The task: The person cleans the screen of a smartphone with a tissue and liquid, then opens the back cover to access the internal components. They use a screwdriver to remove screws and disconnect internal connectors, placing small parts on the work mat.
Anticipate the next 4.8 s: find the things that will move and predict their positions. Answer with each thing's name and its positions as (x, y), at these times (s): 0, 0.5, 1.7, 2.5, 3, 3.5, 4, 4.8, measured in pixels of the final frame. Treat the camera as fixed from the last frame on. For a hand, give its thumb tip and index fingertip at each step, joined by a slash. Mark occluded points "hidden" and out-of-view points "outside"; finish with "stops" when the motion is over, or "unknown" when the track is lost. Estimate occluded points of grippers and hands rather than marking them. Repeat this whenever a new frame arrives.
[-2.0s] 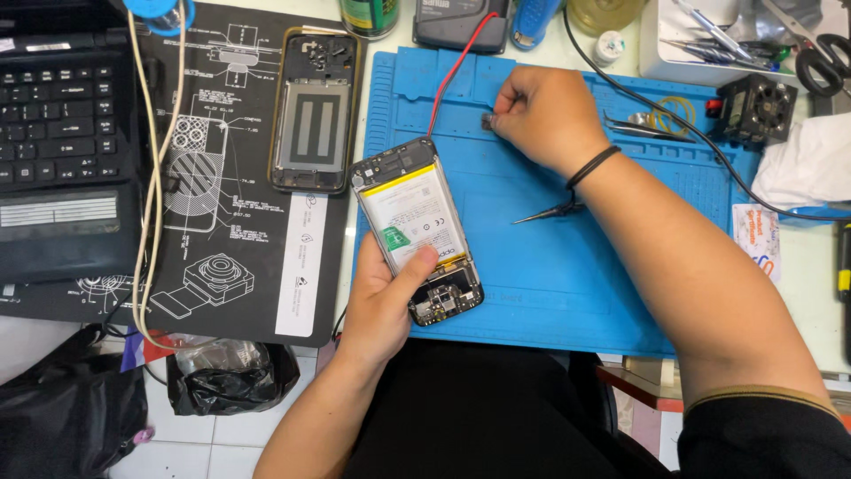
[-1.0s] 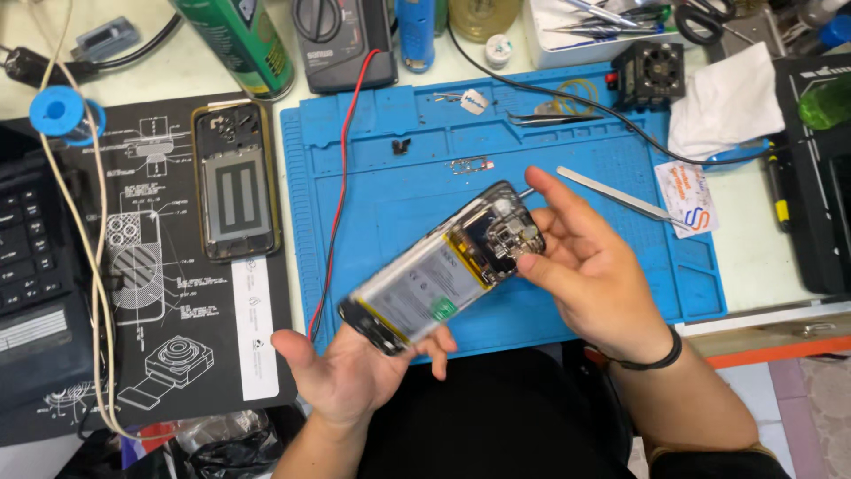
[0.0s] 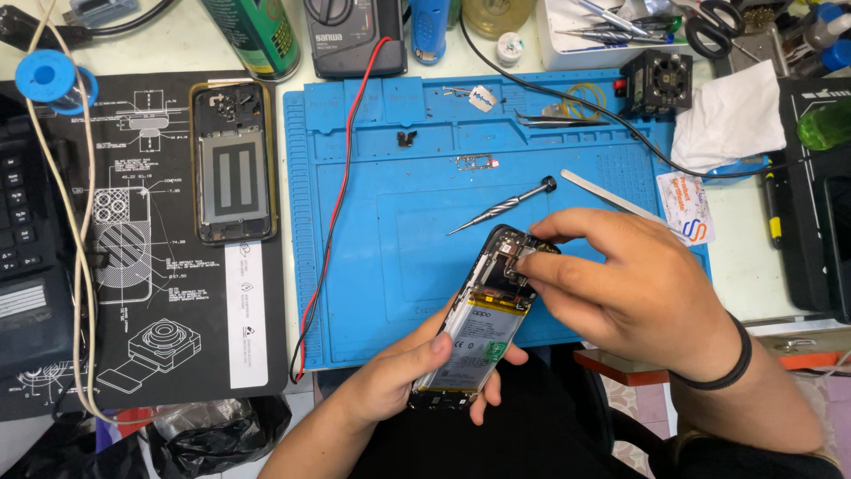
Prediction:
opened smartphone with exposed battery: (479, 319) (480, 316) (412, 291) (442, 306) (440, 302) (437, 303) (434, 297) (373, 287)
left hand: (440, 328)/(500, 286) (454, 324)/(493, 275) (394, 333)/(428, 265) (430, 350)/(446, 268) (423, 344)/(450, 272) (421, 346)/(445, 270) (424, 346)/(439, 267) (364, 318)/(398, 261)
right hand: (541, 287)/(523, 262) (549, 284)/(528, 265) (466, 247)/(464, 222) (472, 267)/(478, 252) (473, 262)/(482, 248) (459, 272)/(467, 254) (466, 248)/(475, 237) (457, 161)/(463, 152)

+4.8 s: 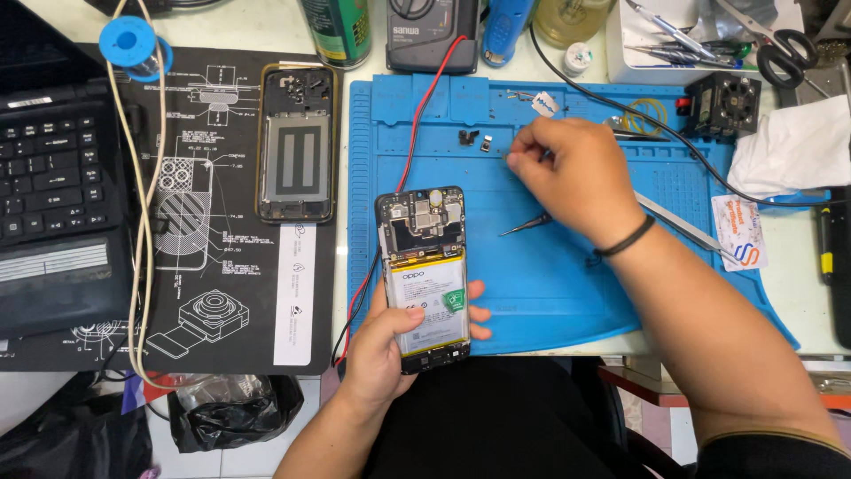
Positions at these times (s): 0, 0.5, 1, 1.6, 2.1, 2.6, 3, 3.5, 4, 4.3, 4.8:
opened smartphone with exposed battery: (427, 279) (440, 286) (466, 302) (484, 302) (487, 292) (426, 266) (435, 267) (477, 283) (470, 277) stops
left hand: (418, 309)/(450, 256) (428, 321)/(458, 259) (453, 343)/(479, 274) (472, 344)/(491, 274) (474, 324)/(494, 266) (423, 294)/(440, 239) (429, 295)/(454, 244) (463, 313)/(490, 258) (461, 311)/(488, 262) (461, 317)/(490, 265) (457, 319)/(485, 267)
right hand: (514, 164)/(521, 155) (518, 164)/(522, 151) (490, 282)/(495, 264) (508, 284)/(518, 267) (516, 268)/(528, 257) (519, 153)/(528, 145) (529, 160)/(532, 148) (541, 254)/(538, 213) (545, 272)/(524, 238) (552, 270)/(524, 231) (551, 269)/(518, 233)

